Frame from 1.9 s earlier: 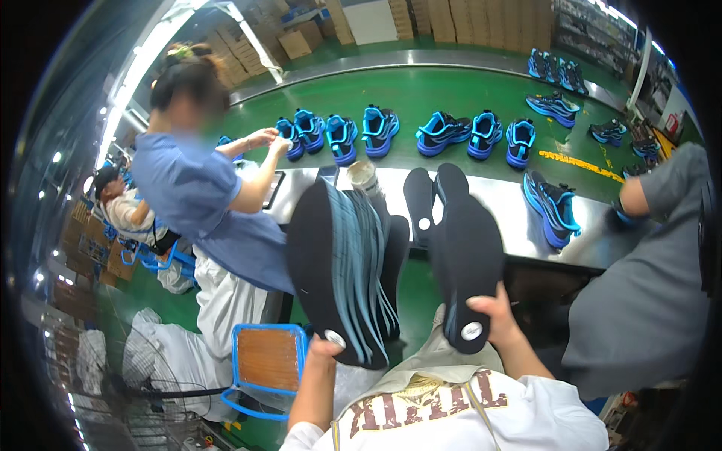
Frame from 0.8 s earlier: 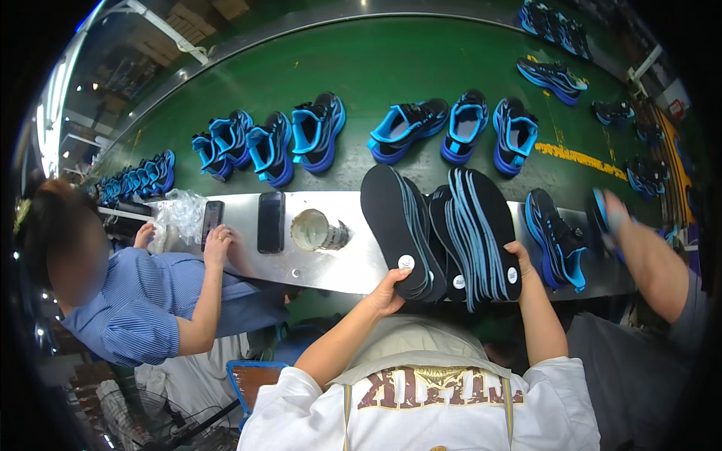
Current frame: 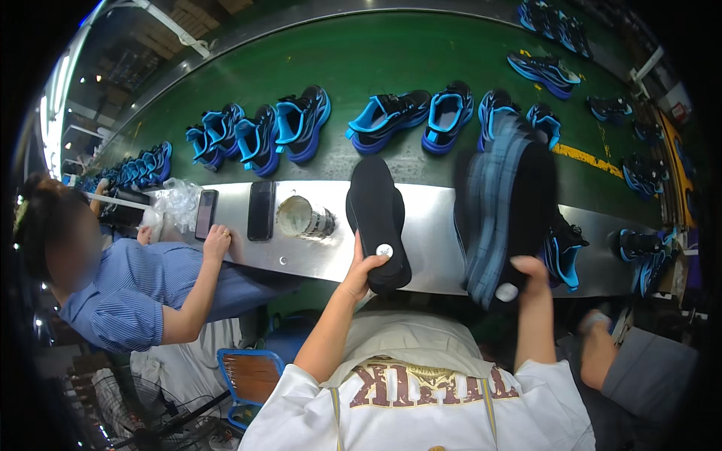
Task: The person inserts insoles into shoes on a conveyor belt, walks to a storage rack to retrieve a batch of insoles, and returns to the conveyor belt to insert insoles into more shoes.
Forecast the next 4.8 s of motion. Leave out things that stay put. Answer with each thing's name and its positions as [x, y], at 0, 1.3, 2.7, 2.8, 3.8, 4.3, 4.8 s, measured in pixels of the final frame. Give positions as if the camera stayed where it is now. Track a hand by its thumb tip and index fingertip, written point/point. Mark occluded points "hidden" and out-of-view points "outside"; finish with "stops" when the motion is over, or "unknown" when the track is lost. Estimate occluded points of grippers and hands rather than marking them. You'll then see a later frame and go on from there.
stack of black and blue insoles: [378, 225] [391, 201] stops
stack of black and blue insoles: [505, 212] [476, 227] [447, 157] stops
black and blue sneaker: [257, 141] [258, 129] [362, 120] [359, 122] [356, 126] [360, 129] [362, 127]
black insole with blue underside: hidden hidden [391, 132] [386, 139] [388, 148] stops
left hand: [386, 257]/[367, 232] [292, 161]/[297, 134] [360, 90]/[360, 99] [357, 98]/[355, 101] [351, 102]/[353, 110] [351, 103]/[356, 105] [352, 101]/[349, 100]
right hand: [492, 256]/[481, 225] [421, 258]/[442, 231] [385, 131]/[390, 130] [384, 137]/[387, 137] [372, 148]/[376, 149] [381, 151]/[384, 153] [369, 146]/[366, 143]

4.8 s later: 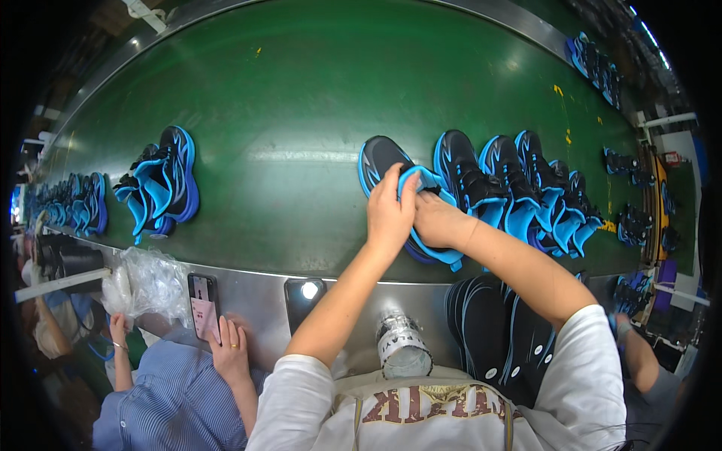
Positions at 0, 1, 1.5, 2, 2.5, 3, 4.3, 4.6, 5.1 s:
black and blue sneaker: [404, 197] [408, 208] [358, 191] [361, 199] stops
black and blue sneaker: [468, 180] [468, 180] [468, 180] [466, 209] [452, 214] [450, 211] [461, 218] [457, 224] [416, 190]
black insole with blue underside: [419, 218] [427, 237] [356, 187] [363, 211] stops
black insole with blue underside: hidden hidden hidden [588, 320] [473, 225] [467, 221] [490, 243] [483, 243] [441, 210]
left hand: [415, 180]/[401, 168] [416, 210]/[405, 192] [350, 143]/[334, 123] [472, 164]/[457, 165] [463, 183]/[453, 192] [456, 186]/[445, 200] [456, 224]/[458, 201] [432, 208]/[433, 194] [407, 130]/[401, 132]
right hand: [412, 225]/[401, 212] [449, 287]/[452, 278] [517, 368]/[537, 351] [571, 342]/[573, 330] [464, 239]/[465, 236] [462, 240]/[462, 236] [482, 286]/[488, 278] [469, 290]/[472, 271] [513, 366]/[530, 349]

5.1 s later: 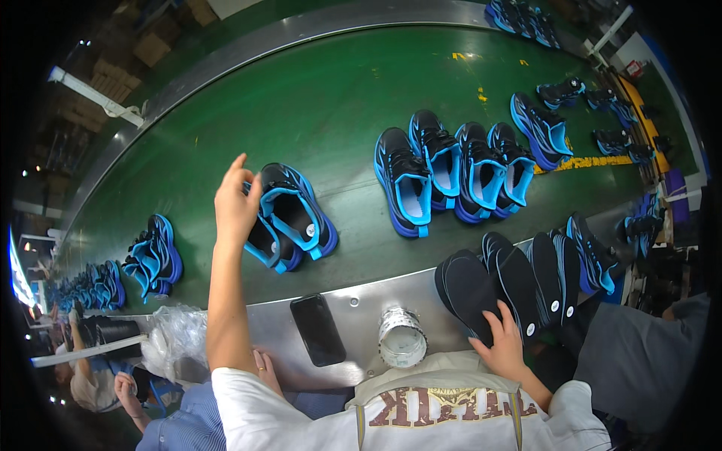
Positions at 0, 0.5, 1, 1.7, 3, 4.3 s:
black and blue sneaker: [403, 180] [402, 180] [395, 191] [395, 203] [398, 210] [397, 211]
black insole with blue underside: hidden [478, 293] [447, 200] hidden [409, 207] [405, 212]
left hand: [258, 172]/[254, 176] [415, 194]/[402, 160] [393, 159]/[378, 182] [326, 202]/[324, 199] [389, 177]/[386, 186] [386, 180]/[370, 178]
right hand: [477, 341]/[490, 319] [494, 340]/[510, 314] [462, 245]/[468, 231] [538, 318]/[543, 306] [413, 226]/[412, 222] [417, 228]/[416, 225]

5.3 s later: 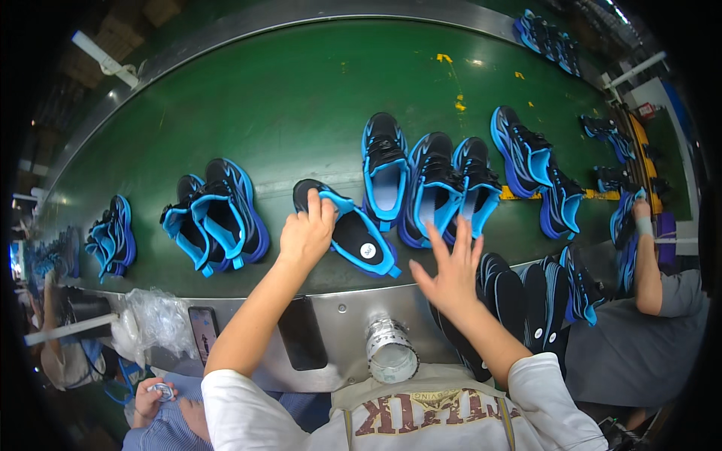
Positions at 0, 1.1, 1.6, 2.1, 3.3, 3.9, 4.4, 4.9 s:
black and blue sneaker: [385, 167] [381, 171] [417, 210] [411, 205] [412, 207] [418, 207] [408, 206] [406, 209]
black insole with blue underside: hidden [558, 294] [517, 238] [421, 205] [423, 207] [431, 222] [408, 218] [403, 216]
left hand: [324, 217]/[319, 204] [383, 168]/[372, 141] [415, 175]/[403, 174] [420, 184]/[407, 180] [403, 173]/[396, 189] [416, 220]/[405, 207] [379, 201]/[375, 194] [389, 190]/[371, 181]
right hand: [413, 260]/[427, 225] [555, 325]/[565, 318] [531, 260]/[531, 265] [437, 236]/[437, 224] [429, 229]/[425, 224] [457, 267]/[458, 256] [438, 266]/[438, 250] [507, 350]/[521, 323]

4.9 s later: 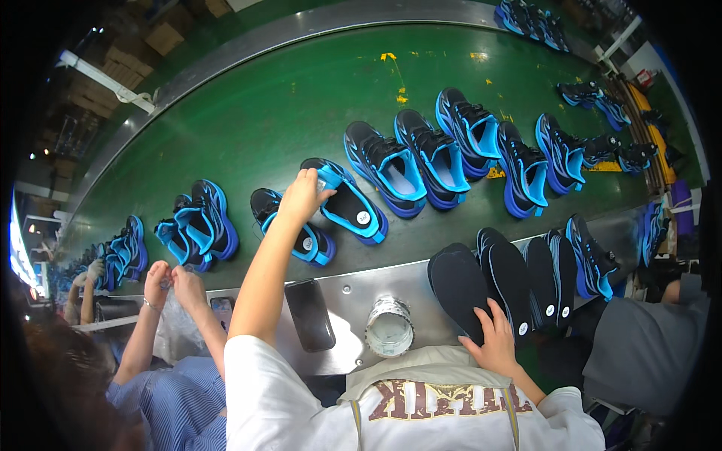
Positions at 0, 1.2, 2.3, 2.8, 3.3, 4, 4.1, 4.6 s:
black and blue sneaker: [385, 169] [384, 168] [399, 190] [400, 192] [400, 192] [404, 194] [406, 191] [404, 187]
black insole with blue underside: hidden [499, 235] [409, 192] [410, 195] [408, 195] [424, 214] [427, 212] [430, 201]
left hand: [329, 186]/[313, 181] [397, 159]/[378, 144] [396, 160]/[391, 168] [399, 163]/[393, 181] [394, 161]/[377, 153] [409, 210]/[404, 208] [399, 206]/[394, 209] [439, 159]/[418, 179]
right hand: [467, 340]/[481, 310] [519, 268]/[521, 244] [426, 218]/[430, 215] [420, 211]/[421, 209] [418, 218]/[420, 215] [446, 259]/[445, 246] [444, 255]/[442, 241] [536, 270]/[543, 245]

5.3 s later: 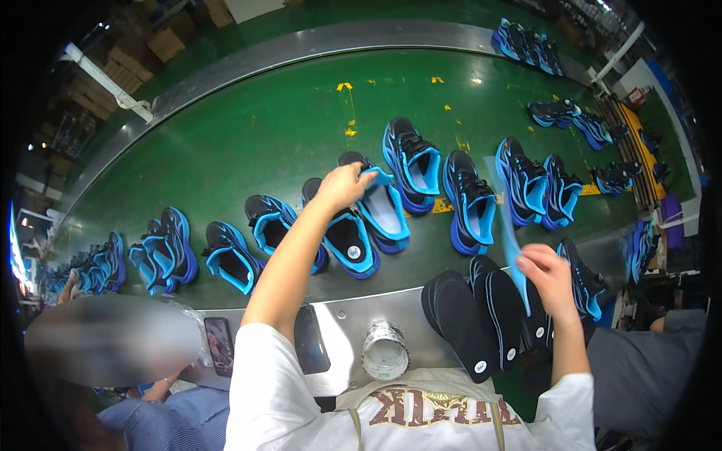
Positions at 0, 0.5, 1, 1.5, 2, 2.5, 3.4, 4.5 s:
black and blue sneaker: [376, 203] [392, 217] [390, 216] [392, 217] [393, 216] [404, 217] [399, 208] [399, 208]
black and blue sneaker: [412, 165] [412, 165] [412, 165] [412, 165] [412, 165] [412, 165] [412, 165] [439, 213]
black insole with blue underside: [509, 235] [400, 217] [399, 217] [403, 221] [409, 226] [425, 233] [407, 225] [407, 225]
left hand: [379, 178]/[360, 183] [395, 194]/[376, 205] [390, 190]/[374, 207] [391, 194]/[374, 208] [390, 199]/[387, 187] [400, 237]/[399, 233] [406, 196]/[401, 204] [453, 189]/[437, 188]
right hand: [509, 260]/[507, 255] [411, 234]/[413, 227] [410, 234]/[411, 230] [425, 241]/[420, 233] [419, 257]/[439, 253] [440, 279]/[441, 271] [491, 291]/[494, 271] [461, 229]/[463, 227]

